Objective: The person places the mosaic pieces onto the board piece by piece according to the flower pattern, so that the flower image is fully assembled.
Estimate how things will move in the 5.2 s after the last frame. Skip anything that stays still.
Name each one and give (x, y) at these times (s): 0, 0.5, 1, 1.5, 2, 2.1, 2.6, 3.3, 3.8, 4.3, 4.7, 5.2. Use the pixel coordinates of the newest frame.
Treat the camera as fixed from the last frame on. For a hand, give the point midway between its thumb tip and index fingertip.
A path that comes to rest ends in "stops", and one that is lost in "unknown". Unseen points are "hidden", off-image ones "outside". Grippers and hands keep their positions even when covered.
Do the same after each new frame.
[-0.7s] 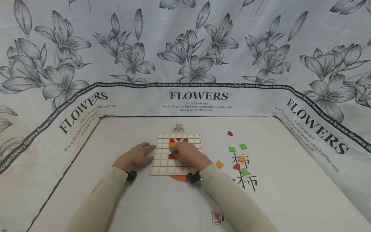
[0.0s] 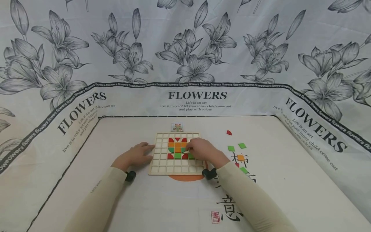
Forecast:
green square mosaic piece: (231, 148) (231, 148) (231, 148) (231, 148) (231, 148) (231, 148) (223, 148) (203, 149) (186, 151) (179, 152) (173, 153) (166, 154)
right hand: (193, 151) (207, 149) (222, 148) (232, 146) (235, 148) (235, 148) (228, 148) (208, 149) (191, 151) (184, 153) (178, 153) (171, 155)

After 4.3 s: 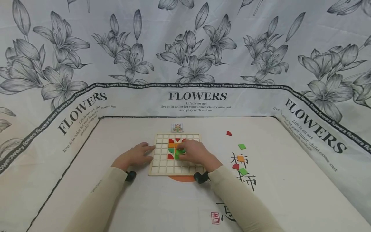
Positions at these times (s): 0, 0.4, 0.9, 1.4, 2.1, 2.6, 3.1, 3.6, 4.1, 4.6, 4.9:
green square mosaic piece: (179, 152) (174, 153) (166, 154) (164, 155) stops
right hand: (184, 153) (178, 154) (171, 155) (170, 158) (170, 156) (170, 156) (184, 153) (207, 152) (224, 152) (232, 153) (235, 153)

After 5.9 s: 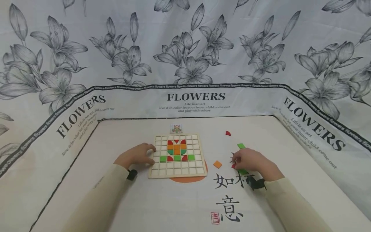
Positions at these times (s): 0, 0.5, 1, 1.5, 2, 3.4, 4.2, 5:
red quarter-circle mosaic piece: (235, 166) (236, 162) (238, 163) (242, 163) (236, 161) (216, 162) (205, 161) (200, 161)
right hand: (239, 165) (240, 166) (243, 166) (248, 166) (240, 164) (218, 165) (207, 164) (202, 163)

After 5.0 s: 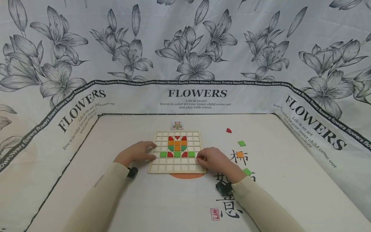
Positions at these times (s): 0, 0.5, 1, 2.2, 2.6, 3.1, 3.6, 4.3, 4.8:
red quarter-circle mosaic piece: (201, 158) (197, 159) (193, 159) stops
right hand: (203, 160) (201, 159) (198, 158) (197, 160) (197, 160) (203, 159) (217, 151) (234, 149) (242, 153)

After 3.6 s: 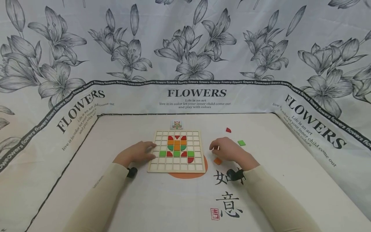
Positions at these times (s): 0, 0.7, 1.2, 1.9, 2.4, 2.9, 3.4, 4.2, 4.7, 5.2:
orange square mosaic piece: (240, 154) (240, 154) (240, 154) (237, 152) (216, 151) (197, 153) (187, 158) (184, 160) stops
right hand: (217, 151) (234, 149) (242, 153) (240, 154) (220, 152) (200, 155) (190, 160) (188, 162) (189, 162) (203, 154)

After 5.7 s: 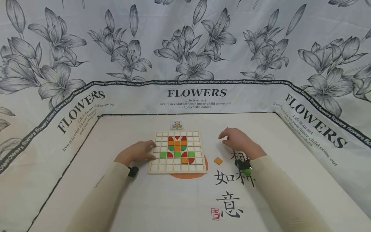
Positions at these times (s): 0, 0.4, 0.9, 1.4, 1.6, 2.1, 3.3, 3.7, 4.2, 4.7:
green square mosaic piece: (242, 142) (242, 142) (242, 142) (240, 143) (235, 142) (220, 144) (184, 158) (179, 161) stops
right hand: (226, 140) (238, 138) (247, 142) (243, 143) (239, 143) (225, 145) (187, 160) (184, 162) stops

